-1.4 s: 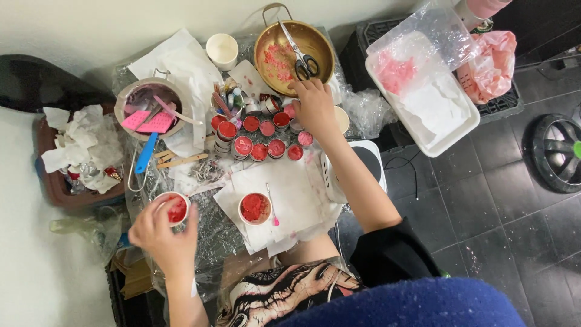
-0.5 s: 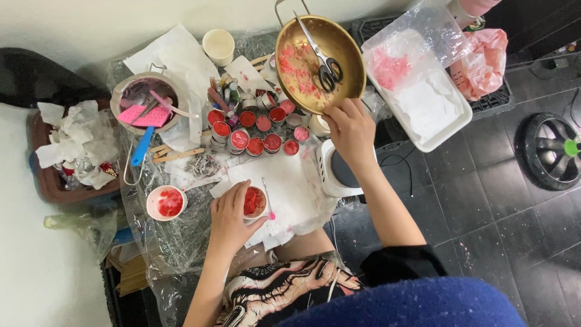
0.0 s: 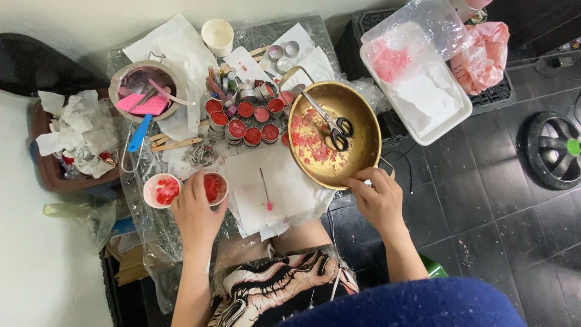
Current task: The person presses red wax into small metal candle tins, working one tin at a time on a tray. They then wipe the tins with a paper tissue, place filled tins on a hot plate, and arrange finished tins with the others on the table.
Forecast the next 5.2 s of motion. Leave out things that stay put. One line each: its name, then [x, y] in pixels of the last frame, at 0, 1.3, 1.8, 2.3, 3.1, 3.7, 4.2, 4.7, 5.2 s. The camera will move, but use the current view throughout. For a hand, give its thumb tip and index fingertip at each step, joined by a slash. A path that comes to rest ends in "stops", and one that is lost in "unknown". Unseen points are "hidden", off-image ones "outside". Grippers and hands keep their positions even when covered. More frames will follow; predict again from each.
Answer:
gold two-handled pan: [334, 134] [270, 191] [265, 180] [261, 183] stops
black-handled scissors: [330, 124] [330, 124] [330, 124] [257, 171] [185, 219] [184, 212] stops
white paper cup for red wax crumbs: [212, 189] [200, 179] [200, 179] [200, 179] [200, 179] [198, 188] [194, 210] [285, 186] [278, 183]
left hand: [230, 198]/[203, 171] [148, 180]/[143, 177] [152, 96]/[129, 87] [241, 182]/[247, 169] [187, 226]/[183, 212] [202, 205]/[201, 202] [191, 229]/[188, 225] [257, 204]/[253, 192] [265, 210]/[250, 175]
right hand: [354, 184]/[348, 179] [310, 220]/[297, 215] [297, 203]/[295, 200] [278, 184]/[272, 176] [267, 181]/[267, 175] [253, 193]/[251, 186] [258, 199]/[257, 181] [283, 206]/[286, 170] [276, 201]/[284, 164]

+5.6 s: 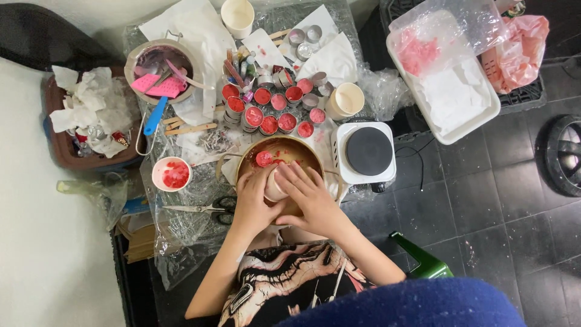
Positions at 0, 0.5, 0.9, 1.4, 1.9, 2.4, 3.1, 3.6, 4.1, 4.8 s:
white paper cup for red wax crumbs: [277, 184] [281, 186] [297, 168] [305, 181] [298, 178] [294, 177] [293, 176] [286, 175] [289, 185] [283, 185]
left hand: [291, 199]/[276, 164] [292, 205]/[275, 168] [284, 198]/[262, 160] [280, 192]/[275, 177] [302, 201]/[290, 174] [306, 201]/[293, 172] [305, 202]/[291, 178] [283, 197]/[271, 172] [280, 205]/[267, 169] [290, 203]/[268, 164]
right hand: [276, 224]/[277, 174] [277, 212]/[282, 163] [316, 163]/[304, 148] [320, 157]/[294, 156] [313, 155]/[289, 155] [309, 154]/[287, 154] [309, 154]/[288, 154] [288, 178]/[286, 155] [280, 199]/[282, 163] [276, 206]/[287, 164]

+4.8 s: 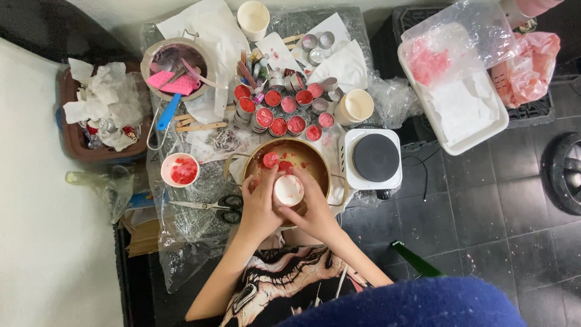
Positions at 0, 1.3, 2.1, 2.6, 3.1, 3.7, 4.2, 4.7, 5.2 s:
white paper cup for red wax crumbs: [289, 190] [361, 104] stops
small metal tin of red wax: [264, 117] [264, 117] [264, 117] [261, 119] [278, 167] [278, 183] [218, 184] [228, 182] hidden
left hand: [295, 208]/[275, 168] [284, 199]/[276, 189] [269, 190]/[272, 186] [264, 152]/[249, 127] [283, 180]/[273, 154] [280, 190]/[269, 171] [226, 188]/[206, 175] [235, 188]/[215, 172] [299, 167]/[288, 144]
right hand: [281, 210]/[294, 169] [349, 118]/[384, 89] [279, 136]/[285, 96] [261, 132]/[257, 108] [283, 174]/[276, 149] [330, 204]/[311, 179] [317, 208]/[317, 200] [317, 210]/[306, 199] [381, 205]/[383, 186]

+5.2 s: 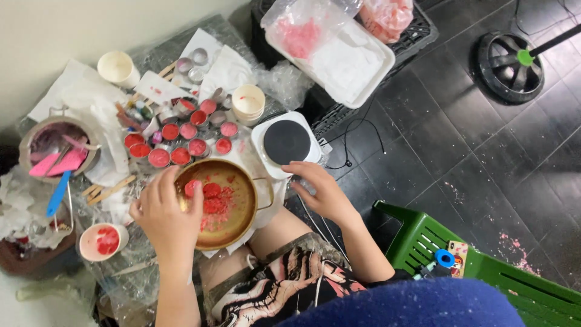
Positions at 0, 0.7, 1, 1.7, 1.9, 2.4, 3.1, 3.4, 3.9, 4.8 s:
white paper tissue: hidden hidden hidden [419, 8] [425, 7] [403, 28] [290, 117] [220, 165] [167, 217] [150, 234]
pink plastic tissue pack: [386, 16] [386, 16] [386, 16] [412, 22] [423, 25] [413, 28] [418, 25] stops
left hand: [197, 184]/[173, 167] [354, 100]/[357, 84] [373, 70]/[376, 53] [385, 67]/[399, 31] [392, 63]/[403, 33] [401, 55]/[405, 36] [293, 125]/[292, 119] [219, 172]/[223, 163] [180, 215]/[179, 196] [148, 235]/[133, 231]
right hand: [292, 186]/[284, 168] [388, 110]/[388, 97] [411, 40]/[412, 28] [427, 33]/[432, 30] [436, 17]/[441, 12] [465, 12]/[469, 7] [328, 120]/[329, 114] [316, 161]/[327, 152] [316, 170]/[323, 166] [324, 165]/[336, 148]

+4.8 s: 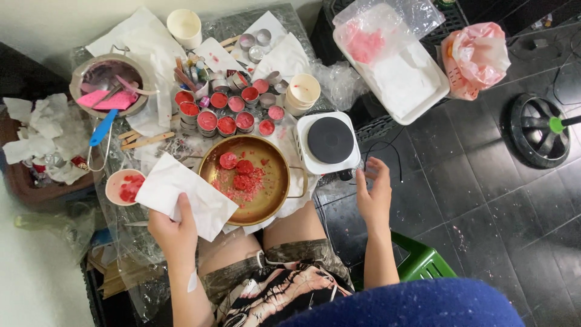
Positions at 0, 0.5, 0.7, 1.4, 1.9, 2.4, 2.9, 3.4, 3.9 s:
small metal tin of red wax: [181, 183] [181, 183] [181, 183] [181, 183] [181, 189] [183, 187] [186, 196] [181, 199] [225, 189]
white paper tissue: [185, 195] [205, 187] [218, 195] [239, 188] [261, 176] [259, 183] [263, 188] [266, 171] [243, 178]
left hand: [184, 195]/[170, 188] [202, 196]/[184, 181] [209, 193]/[202, 176] [218, 191]/[215, 176] [173, 196]/[168, 182] [192, 203]/[165, 185] [192, 196]/[166, 183] [187, 194]/[153, 187] [226, 192]/[195, 176]
right hand: [359, 171]/[373, 158] [250, 186]/[249, 167] [229, 192]/[227, 170] [253, 177]/[250, 171] [278, 167]/[276, 162] [279, 175]/[277, 171] [280, 173]/[278, 170] [280, 161]/[278, 158] [255, 170]/[254, 165]

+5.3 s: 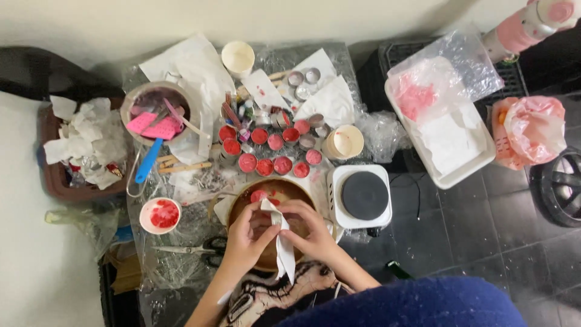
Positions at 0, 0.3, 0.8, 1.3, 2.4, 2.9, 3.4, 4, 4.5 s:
small metal tin of red wax: [263, 218] [264, 220] [265, 219] [261, 215] [271, 208] [263, 208] [260, 210] [254, 206] [254, 204]
white paper tissue: [281, 236] [280, 244] [282, 244] [281, 240] [283, 232] [282, 224] [281, 231] [276, 226] [274, 225]
left hand: [277, 225]/[269, 202] [276, 227]/[271, 208] [276, 227]/[272, 211] [273, 222]/[268, 204] [280, 214]/[267, 200] [272, 211]/[262, 198] [269, 212]/[259, 200] [265, 209]/[257, 198] [265, 206]/[256, 195]
right hand: [281, 232]/[279, 209] [280, 234]/[279, 212] [279, 234]/[281, 213] [277, 228]/[278, 208] [283, 220]/[281, 203] [291, 211]/[288, 197] [280, 219]/[273, 203] [275, 217]/[270, 199] [274, 214]/[269, 196]

